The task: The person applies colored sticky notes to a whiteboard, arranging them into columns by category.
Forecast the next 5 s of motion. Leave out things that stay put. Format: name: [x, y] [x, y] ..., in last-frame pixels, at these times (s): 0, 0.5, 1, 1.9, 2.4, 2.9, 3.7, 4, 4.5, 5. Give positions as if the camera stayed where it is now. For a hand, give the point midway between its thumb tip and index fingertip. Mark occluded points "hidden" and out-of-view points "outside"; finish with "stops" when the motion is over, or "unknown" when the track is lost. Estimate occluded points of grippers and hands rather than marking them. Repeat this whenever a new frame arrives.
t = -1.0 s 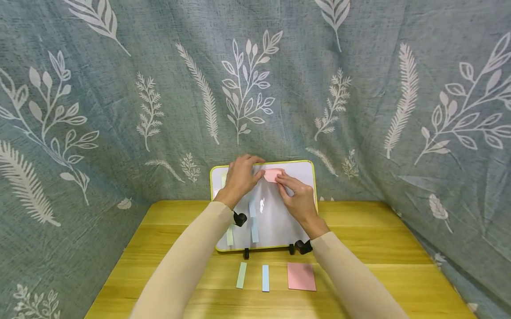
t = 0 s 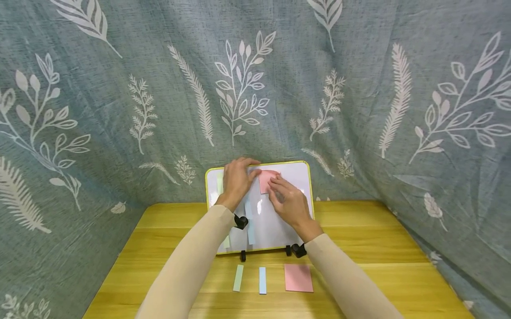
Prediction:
left hand: [267, 166] [266, 166] [266, 166] [265, 166] [265, 169] [268, 186] [290, 244] [293, 262] [287, 275] [288, 280]
right hand: [275, 185] [266, 185] [265, 186] [281, 183] [290, 192] [293, 211] [296, 251] [296, 262] [292, 272] [292, 276]

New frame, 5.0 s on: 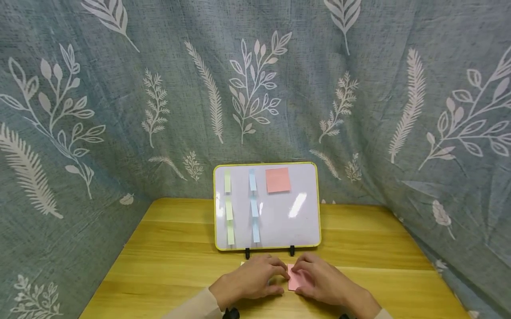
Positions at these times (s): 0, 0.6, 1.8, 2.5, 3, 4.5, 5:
pink square sticky note: [297, 277] [297, 275] [297, 269] [301, 261] [302, 256] [294, 208] [293, 205]
left hand: [292, 280] [292, 281] [296, 271] [295, 269] [296, 268] [296, 269] [290, 257]
right hand: [297, 277] [301, 273] [301, 261] [306, 250] [308, 243] [307, 214] [302, 210]

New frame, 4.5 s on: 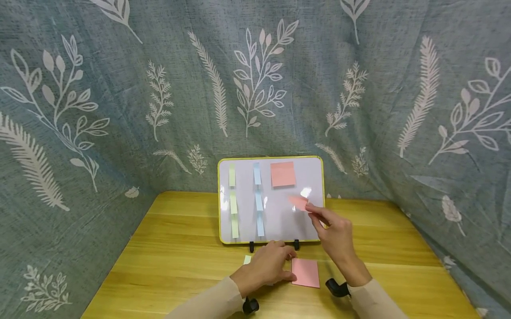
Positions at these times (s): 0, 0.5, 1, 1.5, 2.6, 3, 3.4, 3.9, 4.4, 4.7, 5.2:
pink square sticky note: [299, 203] [298, 200] [291, 200] [286, 197] [282, 196] [283, 198] stops
left hand: [300, 264] [295, 252] [281, 230] [270, 207] [268, 187] [275, 174] stops
right hand: [312, 209] [307, 205] [301, 204] [297, 202] [290, 203] [290, 206] [289, 207] [284, 203] [280, 204] [282, 204] [292, 203]

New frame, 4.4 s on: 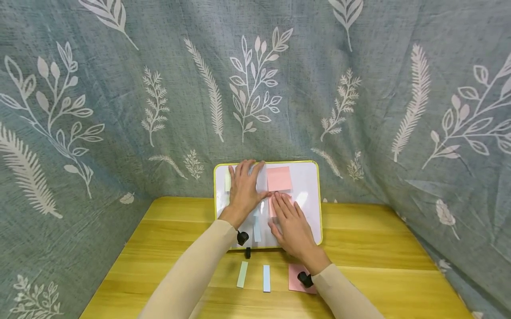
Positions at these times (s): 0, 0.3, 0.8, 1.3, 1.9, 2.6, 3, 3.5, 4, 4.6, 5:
left hand: [273, 177] [273, 177] [272, 177] [273, 177] [272, 180] [270, 190] [274, 205] [284, 231] [292, 250] [297, 269] [298, 274]
right hand: [277, 208] [279, 208] [288, 207] [289, 208] [292, 209] [296, 213] [301, 217] [306, 229] [307, 245] [303, 261] [304, 269]

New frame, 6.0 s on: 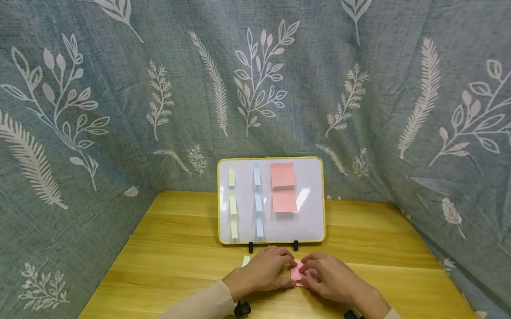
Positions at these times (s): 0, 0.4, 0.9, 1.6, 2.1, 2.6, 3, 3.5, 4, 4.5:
pink square sticky note: [300, 273] [300, 271] [300, 269] [305, 258] [306, 254] [310, 251] [319, 231] [307, 224] [303, 223] [294, 224]
left hand: [300, 270] [301, 270] [300, 269] [299, 266] [299, 266] [299, 266] [300, 266] [301, 267] [297, 260] [284, 239]
right hand: [306, 271] [307, 271] [308, 267] [316, 250] [319, 245] [322, 242] [332, 229] [320, 227] [315, 230] [305, 230]

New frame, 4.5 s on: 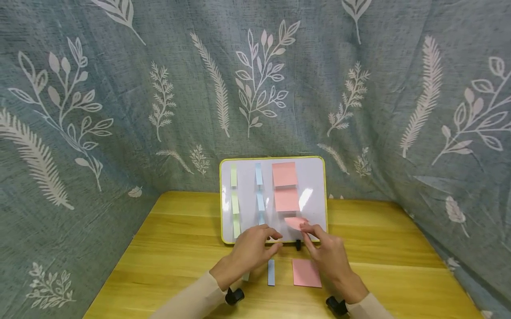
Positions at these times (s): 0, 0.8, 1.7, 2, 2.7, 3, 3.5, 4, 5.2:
pink square sticky note: [296, 223] [290, 221] [287, 221] [286, 222] stops
left hand: [286, 238] [275, 215] [276, 211] [279, 213] stops
right hand: [308, 230] [299, 226] [296, 225] [294, 227] [293, 231] [288, 229] stops

